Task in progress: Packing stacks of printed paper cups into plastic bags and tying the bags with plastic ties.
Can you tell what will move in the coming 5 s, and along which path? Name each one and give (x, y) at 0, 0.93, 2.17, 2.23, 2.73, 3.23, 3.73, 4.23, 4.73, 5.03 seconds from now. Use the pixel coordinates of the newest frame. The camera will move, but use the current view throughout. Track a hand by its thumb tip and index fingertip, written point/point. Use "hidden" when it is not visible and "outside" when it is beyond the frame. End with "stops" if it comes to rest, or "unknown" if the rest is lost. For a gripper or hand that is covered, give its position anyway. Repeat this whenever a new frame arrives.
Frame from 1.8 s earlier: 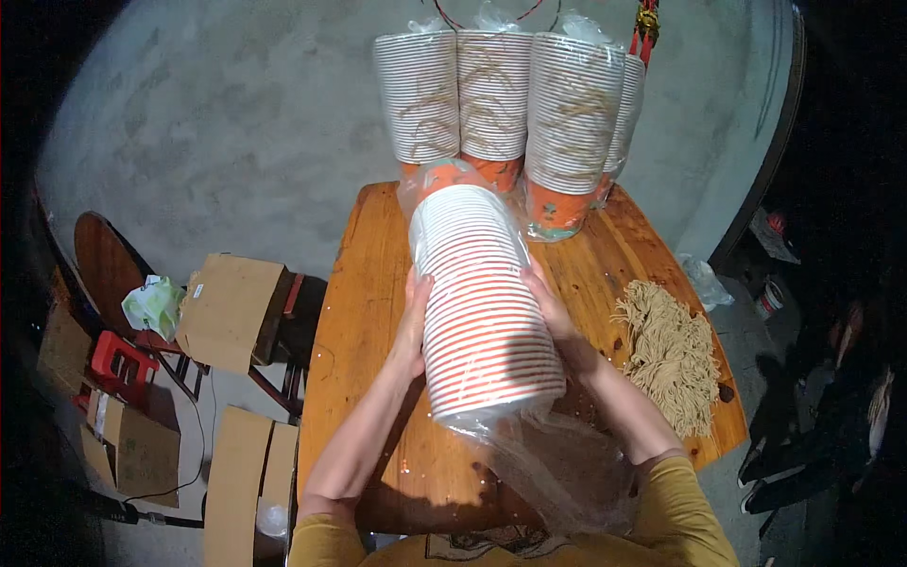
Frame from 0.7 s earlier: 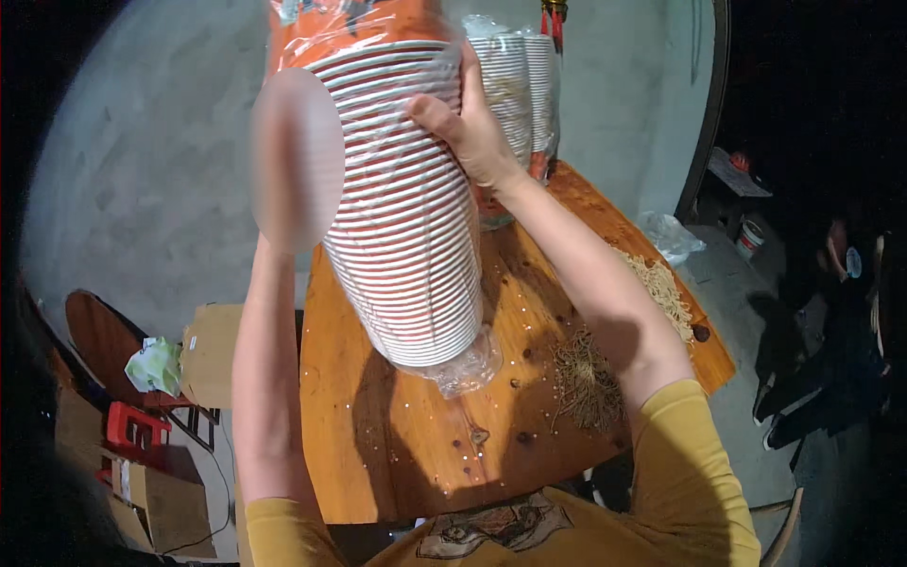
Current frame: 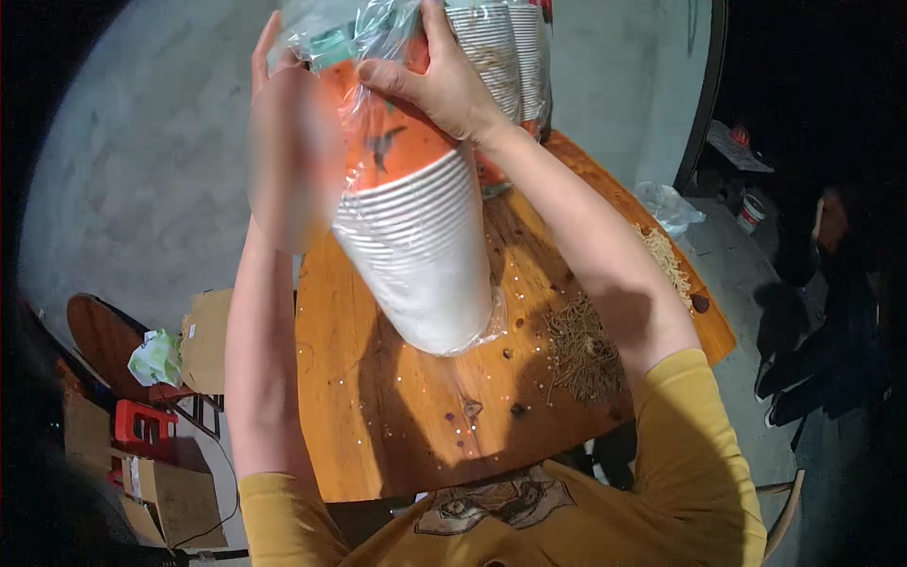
tall stack of orange printed paper cups: (408, 206) (410, 205) (404, 168) (404, 168) (418, 175) (399, 160) (412, 149) (405, 152) (416, 150) (406, 150)
clear plastic bag: (397, 163) (374, 94) (369, 19) (392, 5) (533, 77) (469, 190) (504, 177) (498, 193) (502, 193) (496, 185)
left hand: (295, 45)/(282, 23) (354, 243)/(357, 202) unknown
right hand: (359, 69)/outside (447, 238)/(479, 167) outside (416, 1)/outside (560, 113)/(564, 113) (445, 198)/(440, 196) (478, 187)/(490, 176) (469, 183)/(468, 176) (465, 179)/(454, 186) (446, 188)/(443, 181)

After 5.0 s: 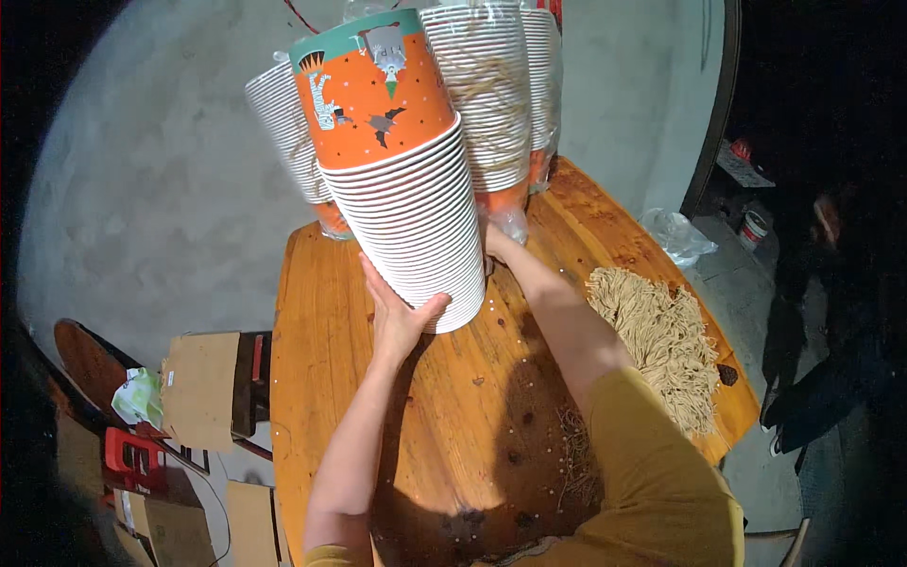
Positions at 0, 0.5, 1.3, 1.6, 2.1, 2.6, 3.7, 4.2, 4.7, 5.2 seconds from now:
tall stack of orange printed paper cups: (400, 191) (416, 189) (423, 186) (417, 196) stops
short stack of orange printed paper cups: hidden hidden hidden hidden (403, 85) (392, 41) (424, 400) (437, 369) (449, 373) (475, 366)
clear plastic bag: (509, 227) (521, 214) (516, 249) stops
left hand: (445, 298)/(356, 255) (458, 294)/(371, 250) (405, 247)/(342, 211) (394, 157)/(334, 121) (388, 134)/(327, 92) (348, 105)/(203, 3) (436, 486)/(348, 406) (435, 445)/(369, 396) (438, 438)/(388, 436) (473, 461)/(427, 411)
right hand: (450, 228)/(447, 217) (495, 234)/(487, 228) (496, 174)/(502, 154) (442, 164)/(473, 96) (442, 142)/(478, 67) (463, 136)/outside (479, 434)/(486, 389) (480, 433)/(503, 341) (495, 452)/(537, 342) (513, 428)/(537, 342)

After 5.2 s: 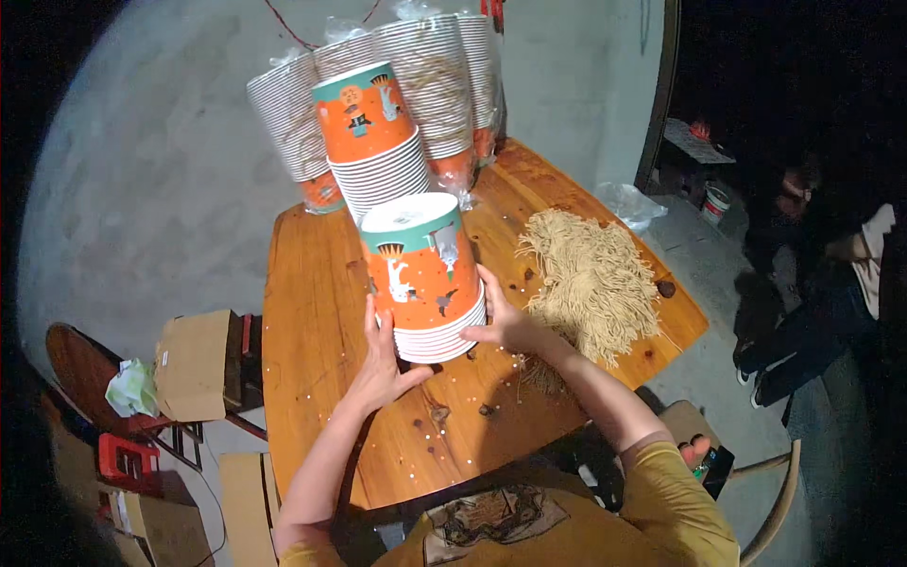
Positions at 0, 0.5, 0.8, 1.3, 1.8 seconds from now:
short stack of orange printed paper cups: (424, 281) (431, 273) (423, 270) (422, 263) (420, 252)
left hand: (432, 372)/(386, 308) (426, 331)/(378, 281) (425, 325)/(371, 268) (432, 327)/(367, 275) (428, 312)/(364, 264)
right hand: (462, 334)/(476, 268) (462, 313)/(481, 250) (438, 305)/(474, 232) (436, 292)/(463, 218) (436, 275)/(463, 205)

